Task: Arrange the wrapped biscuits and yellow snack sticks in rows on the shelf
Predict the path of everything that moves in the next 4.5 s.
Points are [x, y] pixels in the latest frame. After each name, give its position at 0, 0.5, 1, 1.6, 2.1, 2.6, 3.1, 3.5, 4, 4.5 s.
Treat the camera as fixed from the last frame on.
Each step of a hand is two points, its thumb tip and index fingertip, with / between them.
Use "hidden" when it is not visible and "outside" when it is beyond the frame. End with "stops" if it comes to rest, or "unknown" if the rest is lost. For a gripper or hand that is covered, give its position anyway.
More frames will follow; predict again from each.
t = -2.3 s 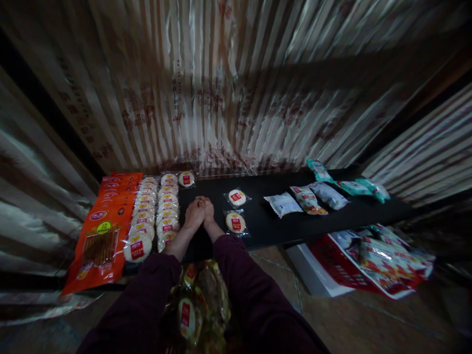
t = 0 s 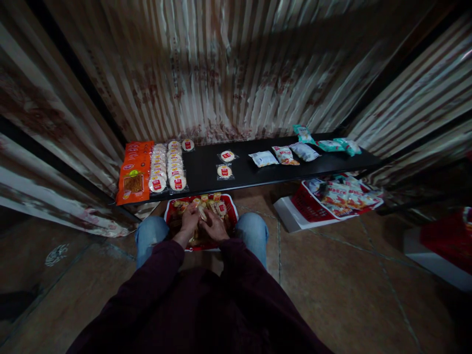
round wrapped biscuit with red label: [201, 212] [210, 209] [210, 209] [208, 208] [206, 213] [205, 211] [205, 208] [205, 204] [204, 196] [204, 180]
left hand: [199, 212]/[196, 203] [204, 211]/[204, 209] [204, 215]/[202, 210] [203, 212]/[201, 209] [198, 210]/[196, 207] [198, 207]/[197, 206] [197, 207]/[197, 204] [199, 206]/[197, 202] [197, 199]/[197, 198] [196, 187]/[197, 180]
right hand: [201, 222]/[202, 210] [215, 210]/[214, 205] [214, 211]/[214, 206] [213, 212]/[215, 207] [212, 213]/[213, 210] [211, 213]/[212, 210] [210, 212]/[212, 209] [210, 212]/[211, 206] [210, 202]/[211, 196] [208, 185]/[210, 179]

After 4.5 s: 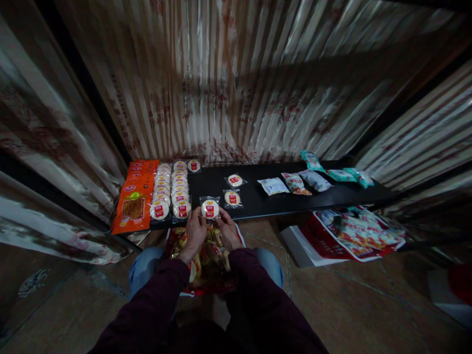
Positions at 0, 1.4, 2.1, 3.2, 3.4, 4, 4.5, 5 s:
round wrapped biscuit with red label: [210, 209] [205, 183] [200, 173] [195, 168] stops
left hand: [201, 217]/[202, 208] [207, 193]/[206, 187] [201, 180]/[200, 176] [199, 174]/[200, 173] [199, 173]/[201, 172] [199, 174]/[201, 173] [203, 183]/[206, 181] [208, 207]/[210, 202]
right hand: [215, 216]/[217, 208] [209, 189]/[212, 183] [205, 179]/[205, 175] [202, 175]/[202, 169] [201, 174]/[201, 169] [203, 177]/[202, 169] [204, 185]/[201, 181] [209, 206]/[204, 202]

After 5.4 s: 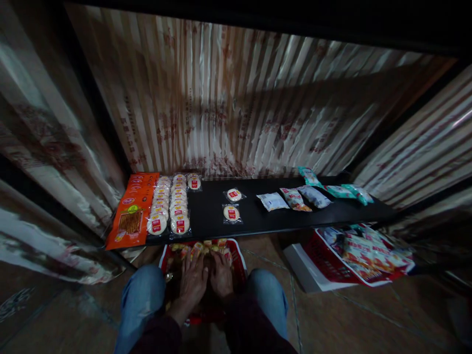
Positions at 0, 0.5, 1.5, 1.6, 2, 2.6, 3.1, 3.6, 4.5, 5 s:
round wrapped biscuit with red label: hidden hidden [194, 284] [193, 286] [197, 283] [197, 272] [203, 280] [203, 284] [201, 280] [204, 278]
left hand: [203, 272]/[204, 257] [192, 296]/[196, 278] [192, 288]/[193, 286] [190, 287]/[192, 287] [182, 284]/[186, 280] [190, 280]/[189, 280] [203, 294]/[200, 292] [193, 284]/[193, 280] [193, 284]/[192, 278] [197, 282]/[195, 273]
right hand: [214, 270]/[208, 255] [204, 284]/[202, 268] [200, 294]/[193, 282] [201, 293]/[194, 280] [206, 285]/[206, 270] [204, 283]/[206, 273] [211, 278]/[215, 269] [211, 275]/[212, 269] [208, 280]/[208, 275] [212, 279]/[208, 273]

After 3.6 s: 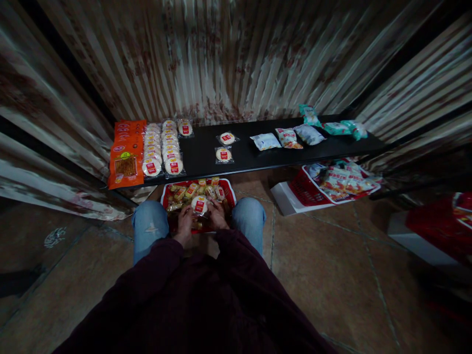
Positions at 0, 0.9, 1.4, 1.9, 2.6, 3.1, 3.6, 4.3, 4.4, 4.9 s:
round wrapped biscuit with red label: [199, 206] [198, 203] [200, 201] [200, 201] [194, 203] [200, 199] [203, 197] [205, 196] [204, 196] [204, 187]
left hand: [192, 208]/[193, 207] [192, 209]/[191, 206] [196, 207]/[193, 202] [202, 202]/[202, 201] [190, 200]/[196, 203] [197, 202]/[199, 200] [200, 207]/[196, 197] [199, 205]/[197, 197] [199, 204]/[197, 196] [196, 198]/[196, 188]
right hand: [207, 202]/[208, 199] [204, 204]/[204, 202] [207, 203]/[204, 201] [205, 205]/[200, 202] [205, 205]/[202, 202] [206, 203]/[202, 201] [208, 203]/[205, 201] [210, 199]/[208, 196] [210, 199]/[208, 195] [210, 192]/[210, 186]

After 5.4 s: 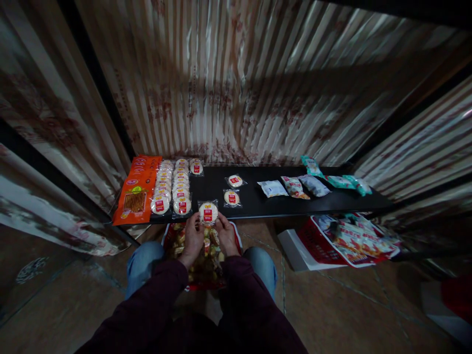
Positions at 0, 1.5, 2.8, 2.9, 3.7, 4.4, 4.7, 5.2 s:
round wrapped biscuit with red label: [208, 213] [205, 179] [198, 171] stops
left hand: [200, 225]/[200, 214] [205, 186]/[203, 181] [202, 180]/[204, 178] [202, 180]/[204, 177] [203, 179]/[205, 177] [205, 182]/[208, 181] [207, 194]/[209, 194] [208, 214]/[210, 210]
right hand: [215, 219]/[214, 212] [209, 184]/[210, 177] [204, 179]/[203, 173] [204, 179]/[203, 173] [202, 178]/[203, 171] [206, 184]/[204, 178] [206, 196]/[202, 191] [208, 212]/[203, 209]

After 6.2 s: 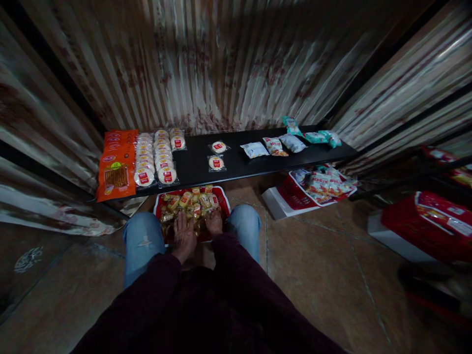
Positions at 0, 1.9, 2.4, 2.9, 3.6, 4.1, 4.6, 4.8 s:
round wrapped biscuit with red label: hidden [179, 229] [191, 217] [201, 216] [201, 217] [198, 218] [198, 215] [199, 214]
left hand: [192, 234]/[194, 220] [182, 230]/[173, 220] [187, 218]/[183, 212] [192, 218]/[190, 208] [175, 229]/[175, 223] [189, 220]/[196, 209] [177, 229]/[183, 219] [179, 228]/[183, 219]

